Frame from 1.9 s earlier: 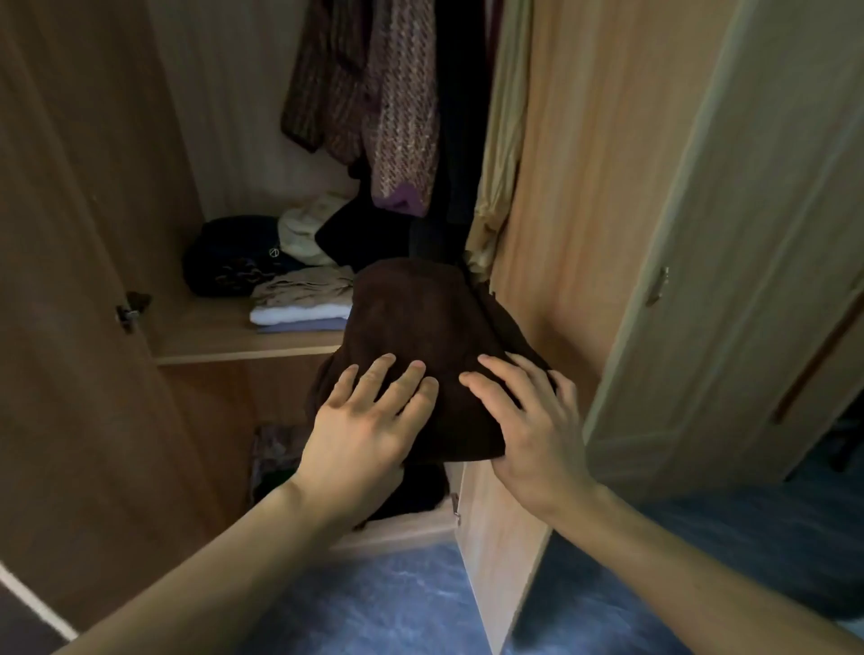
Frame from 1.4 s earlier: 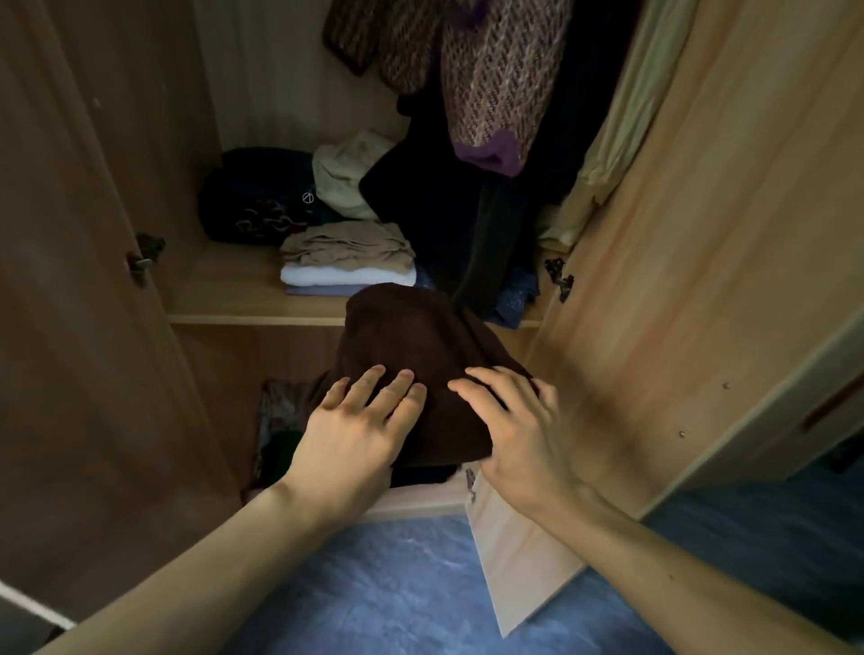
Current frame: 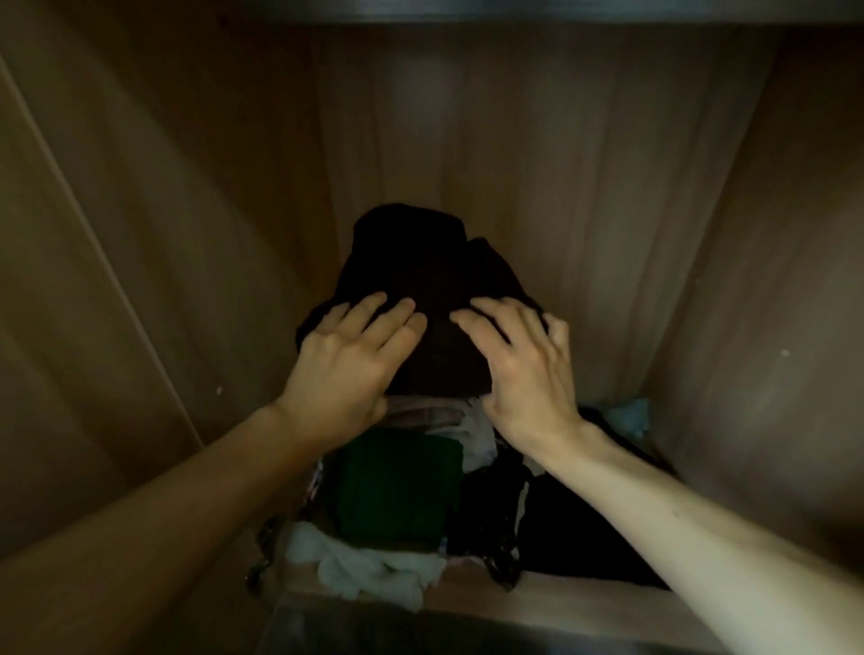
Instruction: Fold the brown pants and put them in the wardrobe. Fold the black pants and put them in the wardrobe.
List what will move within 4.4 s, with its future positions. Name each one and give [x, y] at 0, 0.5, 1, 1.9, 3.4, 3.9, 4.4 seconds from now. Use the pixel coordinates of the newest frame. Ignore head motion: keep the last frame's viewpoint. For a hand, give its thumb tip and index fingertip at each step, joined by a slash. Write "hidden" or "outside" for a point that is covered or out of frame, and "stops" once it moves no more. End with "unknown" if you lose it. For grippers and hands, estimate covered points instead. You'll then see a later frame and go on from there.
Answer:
brown pants: [421, 300] [414, 334] [404, 454] [397, 459] [363, 407] [363, 407] hidden
left hand: [363, 406]/[409, 330] [377, 412]/[400, 375] [413, 530]/[404, 482] [396, 462]/[392, 431] unknown
right hand: [485, 398]/[460, 315] [446, 441]/[438, 373] [404, 512]/[415, 469] [397, 456]/[405, 425] unknown

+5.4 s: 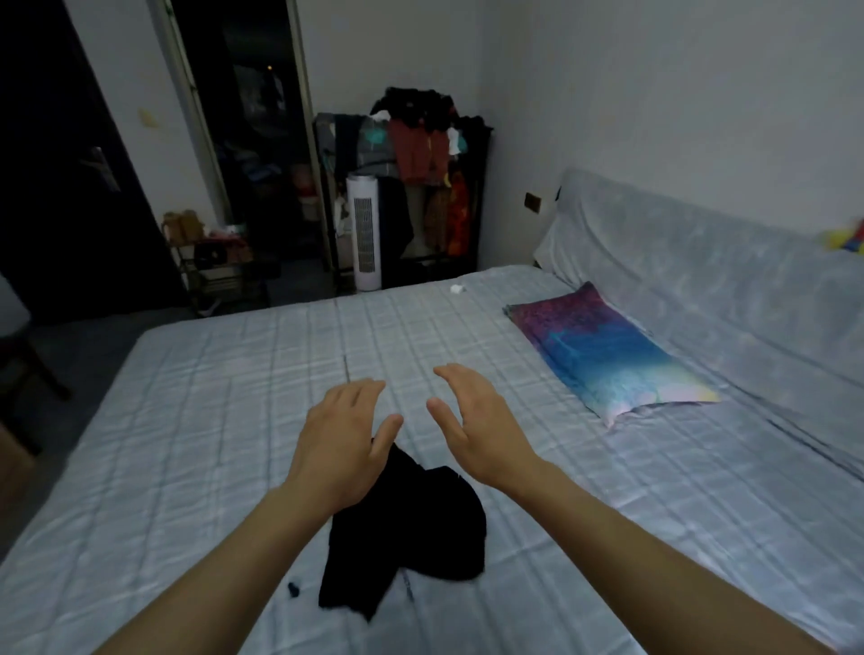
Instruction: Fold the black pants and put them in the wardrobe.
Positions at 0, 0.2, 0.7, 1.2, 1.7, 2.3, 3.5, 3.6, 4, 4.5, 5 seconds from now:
black pants: [401, 527] [401, 527] [401, 527] [404, 495] [397, 519] [356, 541] outside outside hidden hidden hidden
left hand: [400, 415]/[382, 384] [432, 391]/[409, 374] [414, 412]/[403, 410] [405, 458]/[397, 441] [385, 472]/[383, 464] [282, 514]/[273, 512] [153, 644]/[173, 474] [70, 602]/[121, 479] outside outside outside
right hand: [427, 400]/[436, 371] [442, 379]/[444, 366] [426, 396]/[430, 393] [405, 456]/[411, 446] [396, 476]/[392, 472] [309, 509]/[311, 514] [316, 401]/[319, 435] [302, 397]/[305, 434] [125, 406]/[110, 466] outside outside

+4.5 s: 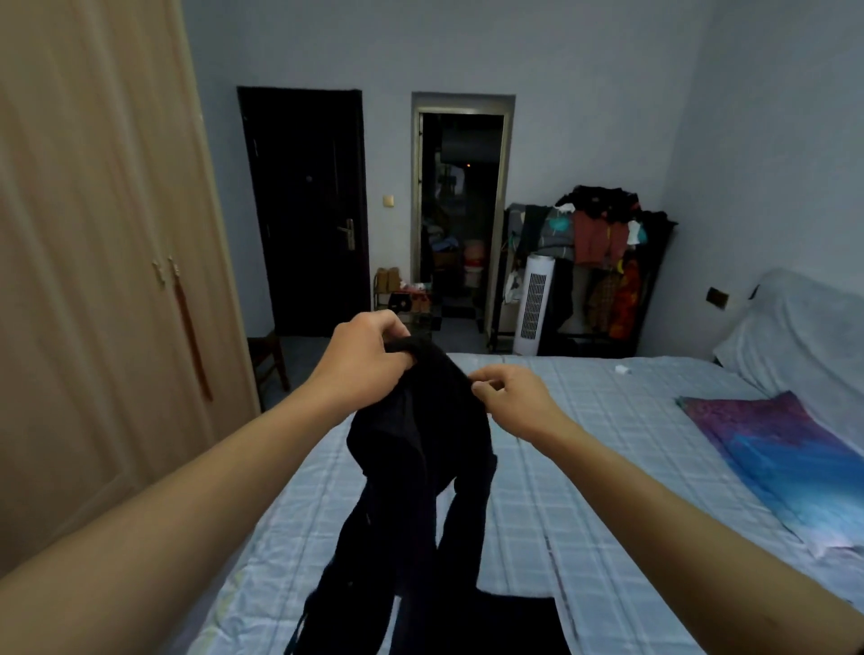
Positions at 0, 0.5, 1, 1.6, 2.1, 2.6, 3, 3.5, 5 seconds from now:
black pants: [421, 500] [467, 469] [487, 456] [510, 462] [500, 455] [496, 448] [482, 447] [473, 438] [454, 403]
left hand: [413, 351]/[414, 346] [416, 311]/[415, 291] [455, 273]/[451, 276] [477, 325]/[481, 294] [468, 310]/[463, 286] [453, 327]/[457, 300] [443, 332]/[447, 307] [445, 330]/[429, 303] [384, 236]/[378, 225]
right hand: [476, 381]/[466, 389] [445, 339]/[445, 333] [473, 325]/[464, 306] [468, 323]/[465, 322] [460, 313]/[451, 303] [453, 325]/[450, 321] [446, 331]/[436, 324] [434, 332]/[420, 320] [551, 401]/[536, 381]

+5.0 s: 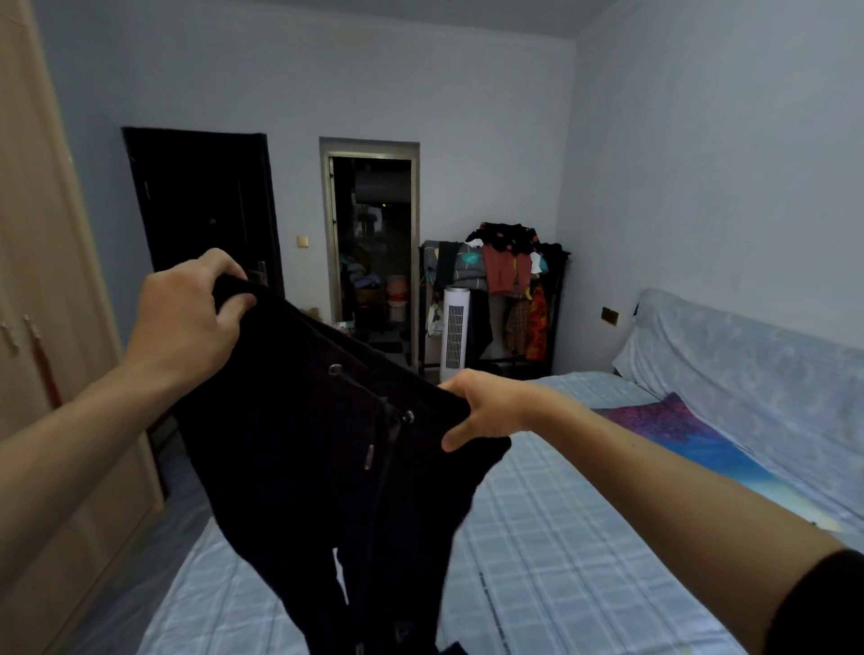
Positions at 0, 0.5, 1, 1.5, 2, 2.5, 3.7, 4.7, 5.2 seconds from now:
black pants: [331, 466] [351, 475] [390, 491] [387, 501] [384, 481] [314, 555] outside [407, 570] outside
left hand: [251, 290]/[244, 280] [284, 339]/[274, 333] [375, 341]/[360, 333] [339, 302]/[379, 338] [336, 396]/[322, 328] [290, 408]/[275, 365] [461, 485]/[465, 449] [380, 489]/[375, 483] [405, 583]/[410, 562]
right hand: [445, 442]/[430, 424] [462, 366]/[458, 356] [377, 352]/[373, 334] [343, 370]/[358, 331] [392, 347]/[381, 314] [378, 425]/[380, 386] [647, 518]/[641, 433] [420, 489]/[425, 481] [455, 571]/[455, 555]

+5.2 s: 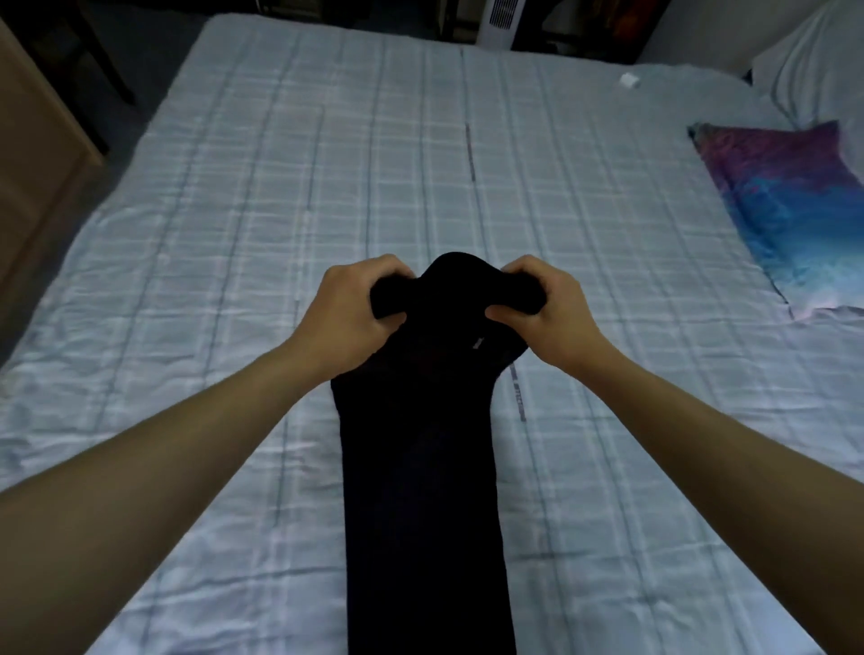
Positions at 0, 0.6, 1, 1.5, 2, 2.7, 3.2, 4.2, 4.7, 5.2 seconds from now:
black pants: [424, 452] outside outside [422, 596] [421, 537] [430, 584] [423, 585] outside hidden hidden
left hand: [402, 319]/[414, 288] outside outside [377, 489]/[377, 431] [366, 391]/[365, 378] [386, 643]/[400, 621] [383, 511]/[382, 461] unknown
right hand: [492, 314]/[500, 291] outside outside [449, 488]/[444, 432] [457, 387]/[462, 378] [483, 612]/[471, 581] [452, 507]/[444, 459] outside/[204, 592] unknown

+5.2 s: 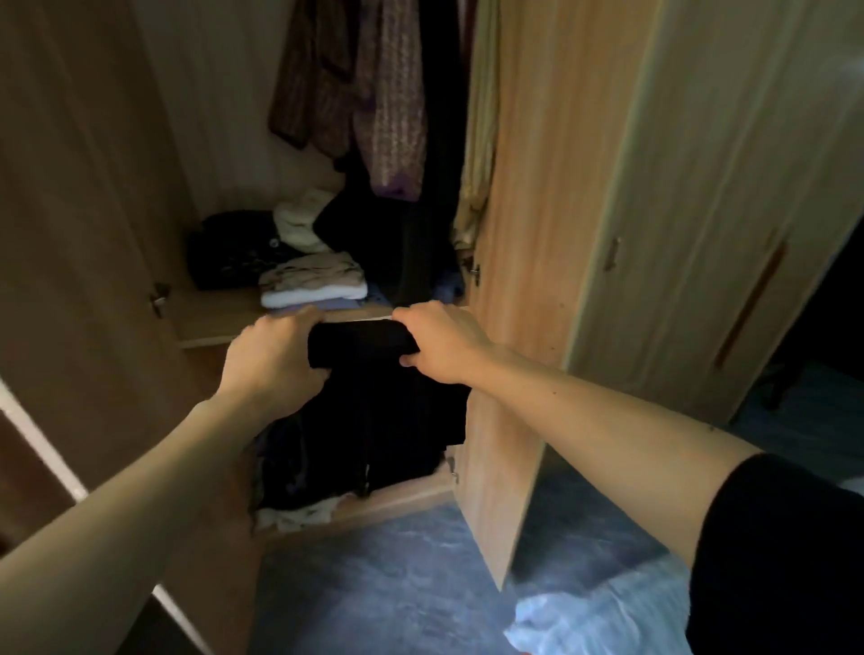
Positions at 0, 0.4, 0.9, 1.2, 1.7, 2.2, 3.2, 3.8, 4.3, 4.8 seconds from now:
black pants: [371, 385] [330, 364] [284, 354] [277, 366] [290, 408] [301, 454] [302, 464] [304, 466] [305, 437] [305, 437]
left hand: [327, 369]/[326, 334] [299, 353]/[291, 324] [260, 343]/[253, 321] [249, 357]/[248, 345] [264, 395]/[268, 382] [283, 440]/[284, 423] [297, 448]/[288, 437] [298, 447]/[289, 437] [296, 414]/[285, 410] [279, 362]/[270, 362]
right hand: [397, 361]/[394, 324] [350, 344]/[343, 320] [307, 335]/[302, 316] [297, 354]/[292, 332] [303, 389]/[298, 375] [312, 436]/[312, 427] [303, 448]/[306, 433] [304, 447]/[307, 434] [303, 416]/[306, 399] [295, 369]/[300, 356]

